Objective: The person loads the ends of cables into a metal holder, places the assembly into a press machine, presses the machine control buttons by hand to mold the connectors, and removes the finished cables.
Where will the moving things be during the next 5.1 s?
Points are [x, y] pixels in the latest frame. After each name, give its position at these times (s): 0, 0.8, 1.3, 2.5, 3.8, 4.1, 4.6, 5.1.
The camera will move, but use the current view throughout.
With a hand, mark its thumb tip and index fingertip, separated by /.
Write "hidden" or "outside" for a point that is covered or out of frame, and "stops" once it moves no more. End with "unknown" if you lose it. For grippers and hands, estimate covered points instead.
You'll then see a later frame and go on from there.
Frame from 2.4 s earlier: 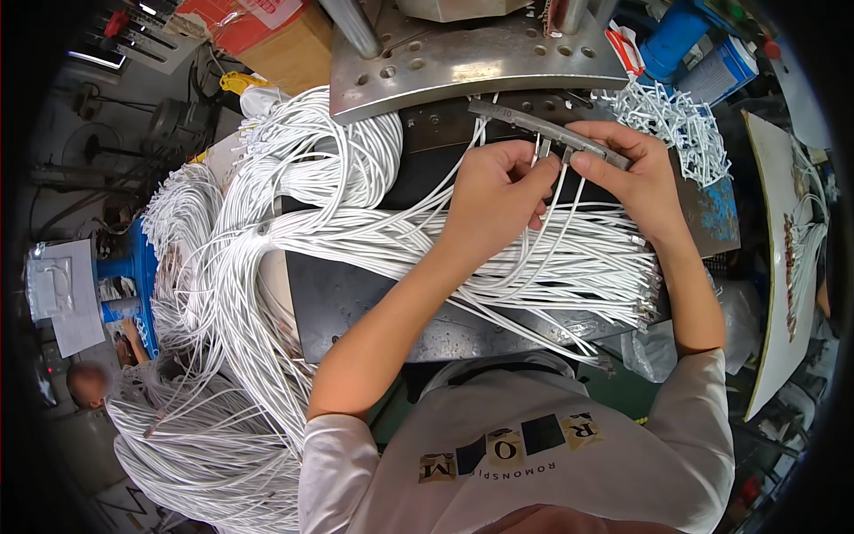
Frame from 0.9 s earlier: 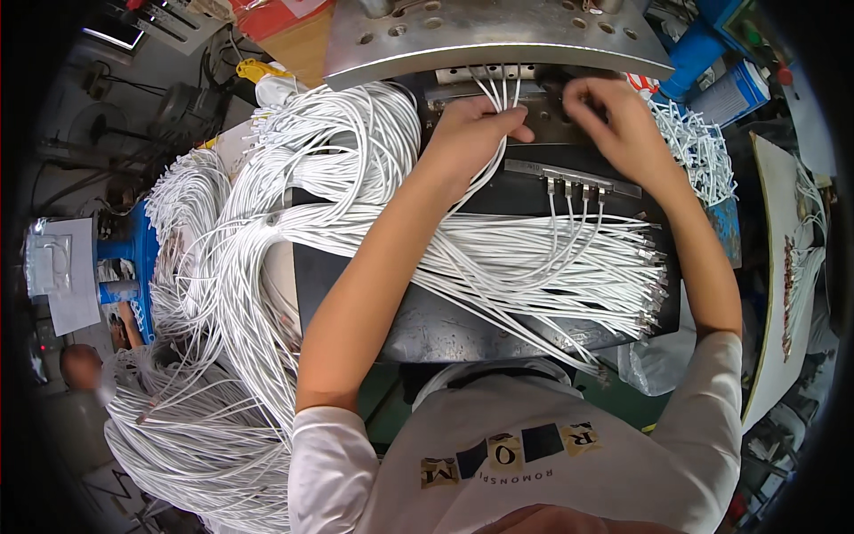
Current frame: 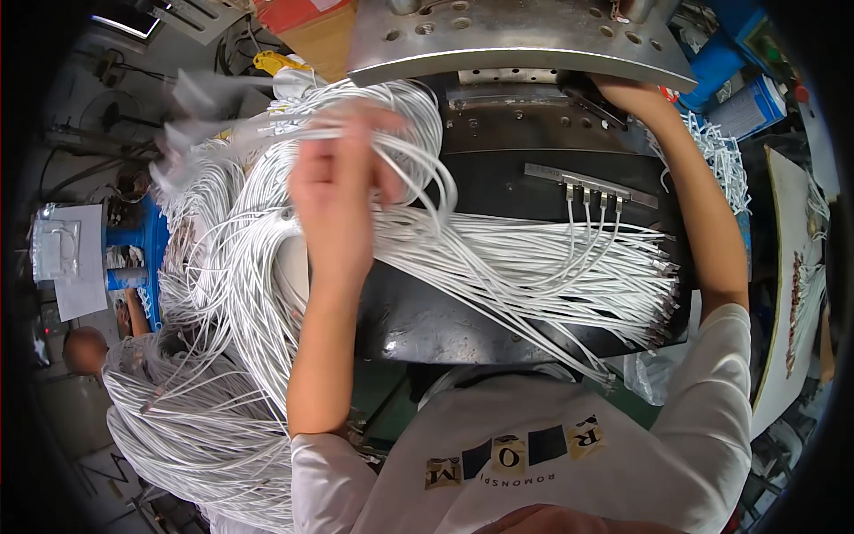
metal bar connector holder: [590, 186] [585, 182] [548, 89] hidden hidden hidden hidden hidden
metal bar connector holder: hidden [536, 126] [536, 126] [536, 126] [536, 126] [536, 126] [571, 161] [592, 179]
bunch of four white cables: [590, 236] [590, 236] [558, 155] [526, 137] stops
bunch of four white cables: hidden hidden hidden hidden hidden hidden [548, 216] [559, 202]
white plastic molding runner: hidden [542, 128] [542, 128] [542, 128] [542, 128] [542, 128] [569, 166] [670, 150]
left hand: [374, 121]/[388, 129] [466, 184]/[471, 167] [589, 196]/[569, 194] [524, 110]/[510, 73] [406, 343]/[406, 289] [493, 299]/[503, 234] [524, 217]/[514, 209] [527, 200]/[517, 201]
right hand: [588, 65]/[583, 42] [633, 199]/[639, 188] [598, 100]/[601, 88] [544, 114]/[537, 88] [638, 333]/[628, 291] [635, 221]/[630, 182] [596, 183]/[599, 168] [667, 138]/[679, 126]

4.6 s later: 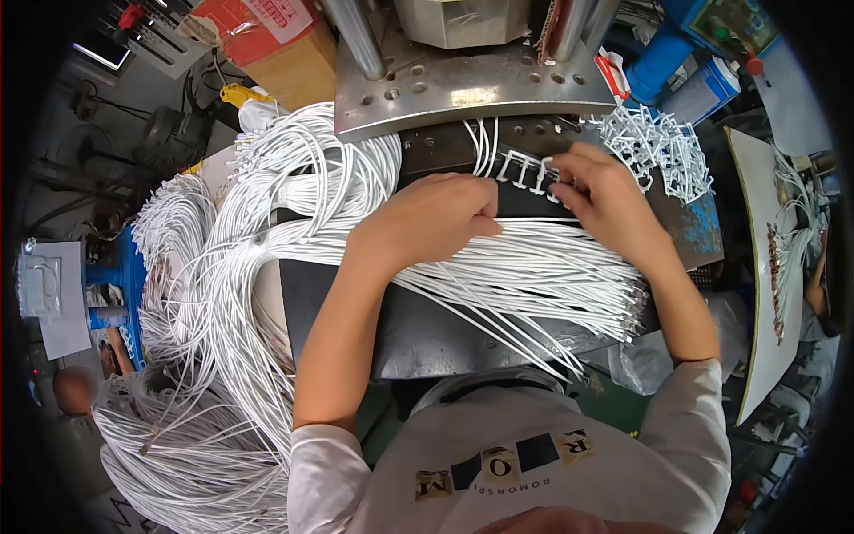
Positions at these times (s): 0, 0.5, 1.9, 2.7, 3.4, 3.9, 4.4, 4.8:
metal bar connector holder: [531, 167] [553, 182] [544, 173] [534, 154] [538, 156] [554, 148] [552, 148] [553, 155]
bunch of four white cables: [514, 223] [522, 208] [531, 228] [530, 218] [538, 226] [543, 222] [548, 223] [549, 228]
white plastic molding runner: [530, 172] [626, 144] hidden hidden hidden hidden hidden hidden
left hand: [490, 226]/[481, 219] [491, 209]/[482, 211] [563, 208]/[561, 224] [563, 200]/[552, 210] [556, 188]/[551, 197] [547, 181]/[544, 181] [537, 160]/[539, 172] [537, 164]/[542, 178]
right hand: [559, 186]/[560, 172] [624, 134]/[635, 120] [575, 193]/[584, 175] [577, 166]/[551, 159] [565, 186]/[554, 158] [579, 169]/[568, 149] [581, 171]/[572, 152] [580, 176]/[573, 154]

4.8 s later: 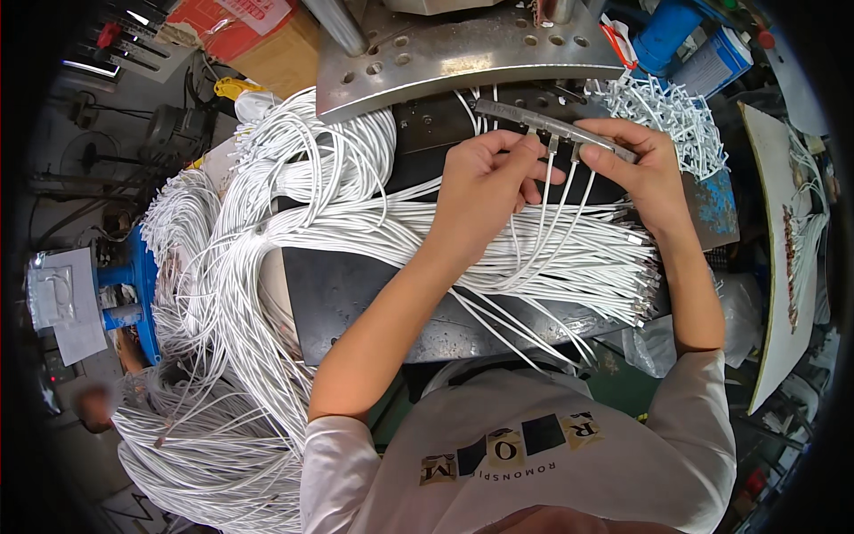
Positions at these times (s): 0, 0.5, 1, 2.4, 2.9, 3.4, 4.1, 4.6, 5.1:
metal bar connector holder: [555, 129] [556, 160] [565, 169] [545, 147] hidden hidden hidden hidden hidden
bunch of four white cables: [552, 207] [571, 214] [572, 220] [557, 199] [506, 110] [487, 120] stops
left hand: [537, 139]/[544, 154] [475, 104]/[459, 100] [492, 112]/[494, 126] [581, 231]/[570, 215] [529, 97]/[511, 111] [490, 85]/[465, 55] [497, 160]/[481, 106] [388, 345]/[396, 289] [386, 350]/[401, 292]
right hand: [585, 152]/[577, 128] [594, 167]/[588, 151] [521, 38]/[516, 13] [598, 166]/[604, 157] [534, 40]/[529, 26] [504, 63]/[502, 43] [535, 120]/[518, 87] [637, 309]/[615, 265] [637, 311]/[617, 267]

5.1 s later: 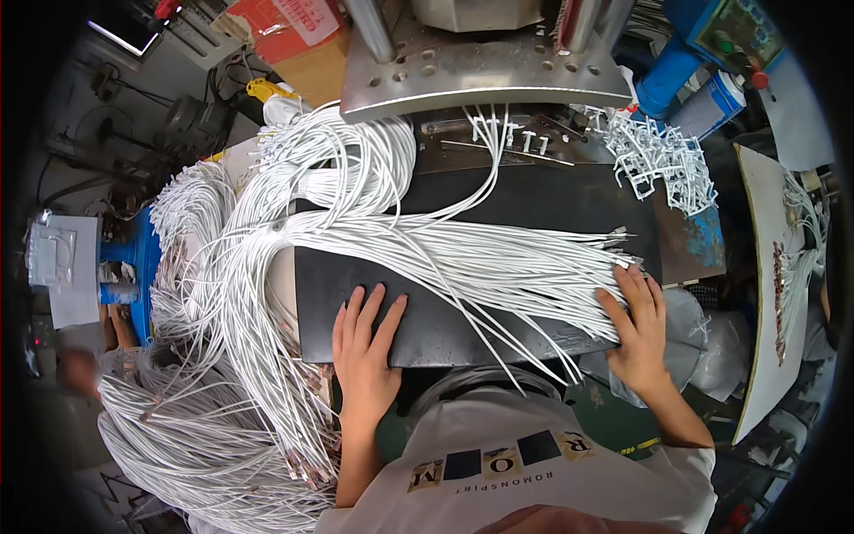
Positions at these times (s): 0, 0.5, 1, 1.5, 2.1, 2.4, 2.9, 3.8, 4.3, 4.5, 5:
metal bar connector holder: [511, 142] [511, 142] [511, 142] [511, 142] [530, 165] [532, 172] [516, 168] [506, 169] [549, 175] [564, 182] [535, 163]
bunch of four white cables: hidden hidden hidden [523, 229] [517, 213] [531, 223] [538, 246] [544, 227] [524, 217] [531, 223] [526, 225]
white plastic molding runner: [515, 135] [515, 135] [515, 135] [515, 135] [533, 150] [534, 158] [525, 178] [658, 143] stops
heap of white plastic scraps: [658, 158] [658, 158] [659, 166] [715, 309] hidden hidden hidden hidden hidden hidden hidden
left hand: [381, 356]/[401, 300] [391, 351]/[397, 298] [492, 238]/[499, 216] [494, 233]/[488, 225] [499, 216]/[484, 212] [526, 232]/[504, 224] [533, 265]/[520, 269] [563, 205]/[565, 220] [562, 203]/[565, 223] [567, 213]/[563, 224] [560, 210]/[551, 215]
right hand: [622, 335]/[604, 292] [607, 342]/[599, 291] [643, 166]/[647, 124] [733, 294]/[740, 259] [558, 183]/[567, 175] [560, 204]/[568, 190] [531, 194]/[525, 182] [580, 180]/[555, 160] [590, 192]/[596, 180] [589, 215]/[591, 203] [565, 199]/[556, 164]

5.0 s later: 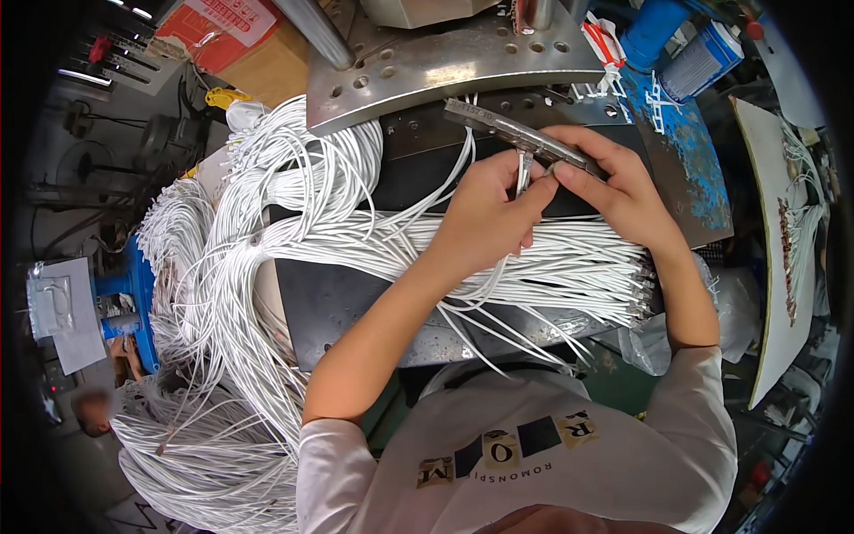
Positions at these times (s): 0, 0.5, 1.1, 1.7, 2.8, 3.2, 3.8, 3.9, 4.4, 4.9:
metal bar connector holder: [520, 133] [518, 129] [532, 124] [519, 141] [528, 122] [531, 126] [535, 129] [539, 130] [535, 162] [535, 162]
bunch of four white cables: [468, 139] [468, 139] [468, 139] [468, 139] [468, 139] [468, 139] [468, 139] [468, 139] [464, 120] [456, 116]
bunch of four white cables: [518, 203] [521, 201] [527, 201] [526, 210] [531, 200] [534, 203] [536, 206] [538, 208] [552, 214] [552, 214]
left hand: [554, 184]/[545, 189] [555, 179]/[548, 186] [542, 163]/[545, 167] [545, 175]/[543, 177] [533, 152]/[537, 166] [533, 154]/[541, 172] [518, 144]/[525, 155] [521, 151]/[523, 156] [488, 104]/[496, 119] [481, 119]/[484, 130]
right hand: [559, 171]/[545, 132] [560, 141]/[532, 128] [563, 149]/[547, 125] [549, 175]/[539, 137] [571, 144]/[557, 128] [566, 151]/[558, 129] [569, 151]/[562, 129] [575, 154]/[569, 129] [535, 66]/[529, 42] [525, 49]/[517, 23]

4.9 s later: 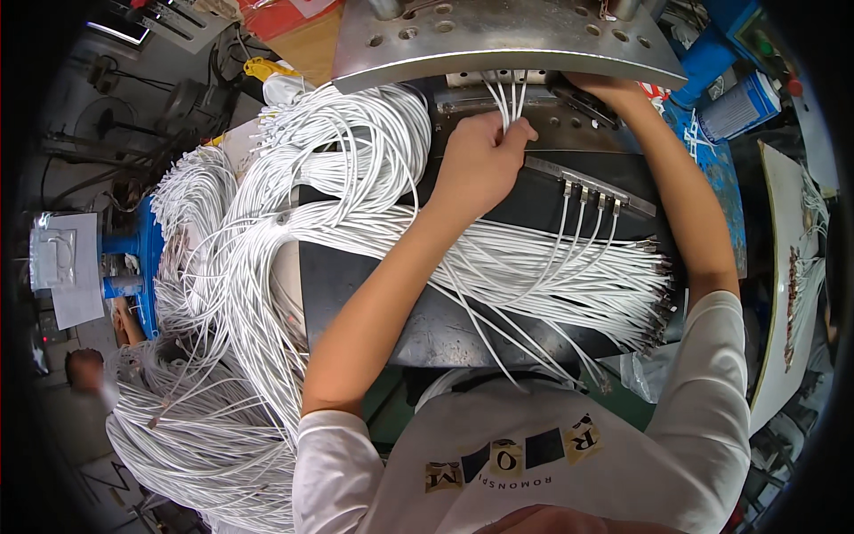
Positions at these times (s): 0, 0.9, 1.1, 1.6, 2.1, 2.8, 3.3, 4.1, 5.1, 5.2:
metal bar connector holder: [590, 186] [590, 186] [592, 187] [558, 129] hidden hidden hidden hidden hidden hidden
bunch of four white cables: [584, 235] [584, 235] [584, 235] [560, 189] [522, 126] [518, 130] [512, 141] stops
large looped bundle of white cables: [347, 139] [347, 139] [347, 139] [347, 139] [347, 139] [347, 139] [347, 139] [347, 139] [334, 134] [320, 138]
left hand: [526, 131]/[526, 142] [477, 198]/[485, 193] [473, 184]/[463, 170] [586, 237]/[569, 230] [544, 105]/[527, 110] [506, 88]/[486, 57] [483, 315]/[480, 261] [396, 352]/[408, 293] [304, 118]/[328, 92] [288, 127]/[311, 102]
right hand: [568, 65]/[563, 38] [595, 139]/[601, 130] [632, 193]/[639, 183] [601, 130]/[602, 117] [565, 57]/[557, 37] [520, 96]/[517, 64] [629, 300]/[603, 263] [644, 335]/[629, 287] [604, 292]/[608, 234] [602, 289]/[602, 231]

